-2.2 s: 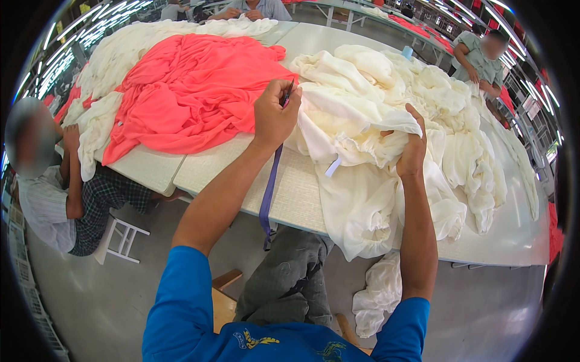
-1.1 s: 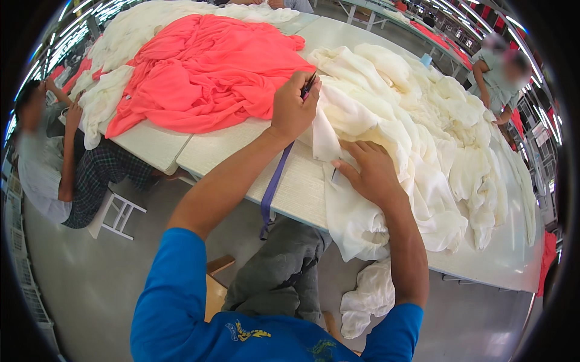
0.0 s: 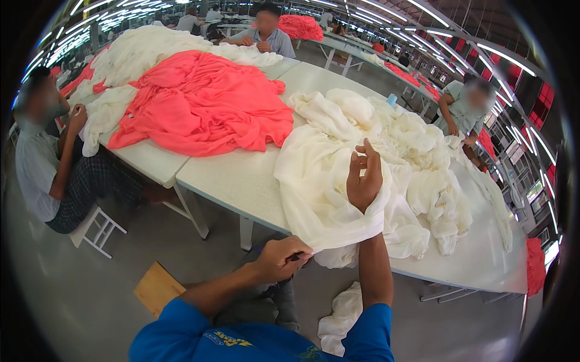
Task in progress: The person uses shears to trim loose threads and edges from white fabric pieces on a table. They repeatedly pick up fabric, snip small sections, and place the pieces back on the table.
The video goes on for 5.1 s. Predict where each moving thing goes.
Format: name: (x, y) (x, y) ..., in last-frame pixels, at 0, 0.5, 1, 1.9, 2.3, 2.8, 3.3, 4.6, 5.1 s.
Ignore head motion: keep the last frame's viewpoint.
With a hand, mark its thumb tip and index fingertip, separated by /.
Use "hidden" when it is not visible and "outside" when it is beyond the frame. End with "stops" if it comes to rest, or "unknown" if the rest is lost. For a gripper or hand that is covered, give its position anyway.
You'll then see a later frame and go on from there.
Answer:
white fabric garment: (328, 186) (326, 212) (317, 221) (320, 223) (330, 220) (332, 225) (328, 228) hidden hidden
thread snips with purple strap: (295, 257) (244, 262) (232, 265) (275, 253) (280, 211) (269, 209) (263, 221) (220, 255) (223, 259)
left hand: (304, 257)/(309, 252) (255, 256)/(256, 254) (244, 261)/(242, 260) (288, 251)/(290, 234) (295, 215)/(292, 204) (288, 210)/(284, 202) (280, 221)/(277, 213) (216, 240)/(224, 238) (239, 254)/(239, 258)
right hand: (352, 158)/(365, 140) (297, 263)/(294, 256) (319, 274)/(318, 263) (306, 274)/(326, 247) (292, 287)/(293, 274) (296, 298)/(310, 284) (326, 301)/(325, 280) unknown

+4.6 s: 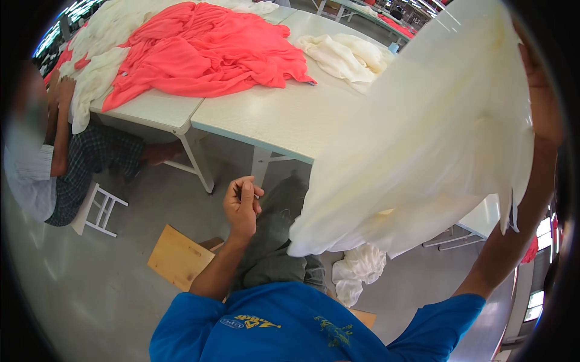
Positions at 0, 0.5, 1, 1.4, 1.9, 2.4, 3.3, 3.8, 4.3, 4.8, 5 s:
white fabric garment: hidden hidden (399, 129) (394, 127) (410, 139) (435, 145) (397, 162) (388, 184) (333, 177) (387, 28) (355, 112)
thread snips with purple strap: (251, 199) (254, 203) (260, 188) (175, 112) (250, 130) (366, 200) (267, 152) (258, 145) (288, 25) (302, 38) (306, 41)
left hand: (246, 183)/(253, 180) (271, 195)/(271, 200) (279, 187)/(276, 189) (200, 103)/(196, 101) (270, 121)/(269, 120) (368, 206)/(356, 194) (297, 155)/(273, 157) (293, 141)/(264, 150) (332, 38)/(290, 44) unknown

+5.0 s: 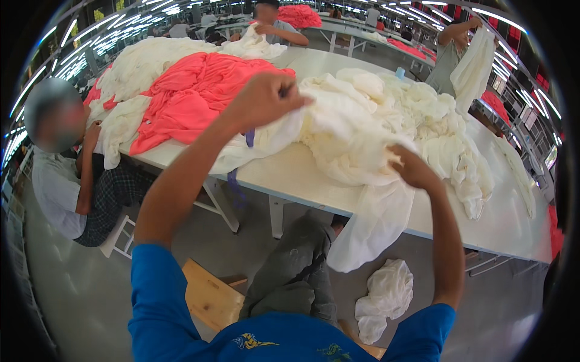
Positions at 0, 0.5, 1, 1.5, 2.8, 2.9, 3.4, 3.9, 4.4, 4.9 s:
white fabric garment: (349, 149) (321, 156) (316, 153) (295, 150) (305, 145) (305, 144) (300, 146) (299, 146) (303, 149) (311, 148)
thread snips with purple strap: (284, 91) (272, 193) (275, 197) (306, 216) (234, 160) (245, 160) (132, 171) (94, 258) (257, 268) (306, 207)
left hand: (308, 101)/(281, 104) (289, 187)/(279, 197) (292, 192)/(288, 195) (320, 214)/(310, 214) (246, 165)/(234, 150) (252, 164)/(244, 147) (140, 160)/(135, 157) (94, 240)/(92, 240) (264, 271)/(266, 263) (323, 203)/(316, 187)
right hand: (391, 164)/(388, 149) (357, 250)/(380, 239) (435, 199)/(437, 187) (335, 197)/(333, 183) (321, 181)/(324, 179) (321, 181)/(325, 179) (321, 182)/(325, 179) (324, 183)/(327, 180) stops

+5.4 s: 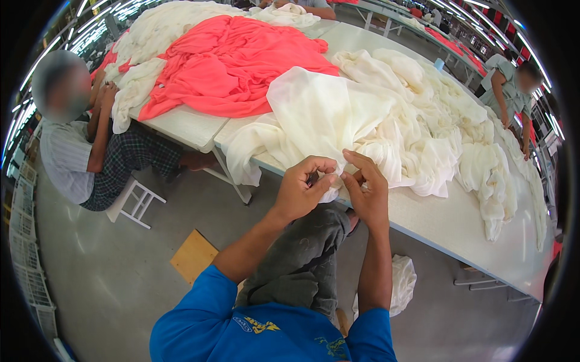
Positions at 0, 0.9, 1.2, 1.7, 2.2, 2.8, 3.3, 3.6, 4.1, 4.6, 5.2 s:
thread snips with purple strap: (312, 179) (309, 187) (307, 191) (304, 192) (303, 193) (322, 195) (339, 198) (323, 187) (330, 192) (326, 181) (320, 180)
left hand: (334, 178)/(333, 165) (329, 187)/(328, 177) (327, 189)/(327, 180) (324, 191)/(324, 183) (324, 191)/(322, 184) (339, 215)/(344, 206) (341, 206)/(346, 196) (325, 194)/(330, 181) (334, 202)/(335, 183) (338, 185)/(332, 175) (332, 185)/(329, 185)
right hand: (344, 174)/(347, 156) (342, 179)/(340, 174) (352, 174)/(349, 173) (341, 186)/(340, 172) (343, 181)/(343, 178) (354, 178)/(353, 178) (357, 179)/(354, 172) (353, 178)/(350, 165) (351, 175)/(350, 163) (351, 175)/(350, 163) (341, 187)/(337, 176)

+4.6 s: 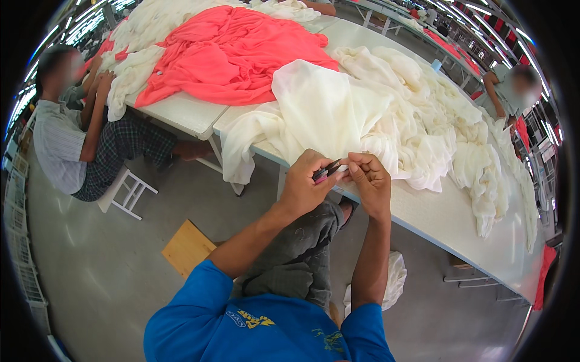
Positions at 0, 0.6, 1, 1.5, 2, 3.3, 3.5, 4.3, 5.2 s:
thread snips with purple strap: (325, 171) (319, 170) (317, 182) (331, 190) (331, 182) (344, 181) (346, 179) (342, 182) (349, 180)
left hand: (337, 175)/(331, 166) (331, 175)/(327, 176) (333, 185)/(329, 177) (341, 198)/(337, 184) (333, 191)/(336, 178) (341, 185)/(349, 184) (342, 185)/(351, 184) (337, 189)/(347, 184) (344, 187)/(353, 183)
right hand: (350, 166)/(349, 154) (340, 178)/(336, 166) (348, 170)/(346, 168) (358, 165)/(353, 165) (348, 174)/(345, 161) (355, 175)/(354, 173) (355, 176)/(355, 172) (356, 173)/(357, 162) (358, 178)/(358, 175)

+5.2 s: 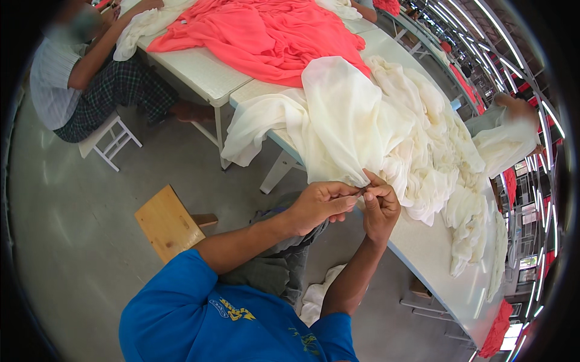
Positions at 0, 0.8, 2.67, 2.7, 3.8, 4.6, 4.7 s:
thread snips with purple strap: (357, 193) (329, 188) (331, 194) (330, 194) (325, 221) (335, 199) (336, 199)
left hand: (352, 199)/(359, 196) (344, 201)/(342, 182) (347, 198)/(344, 191) (347, 196)/(343, 191) (339, 240)/(348, 212) (340, 212)/(343, 198) (340, 212)/(344, 198)
right hand: (367, 193)/(368, 190) (361, 190)/(369, 176) (344, 197)/(352, 187) stops

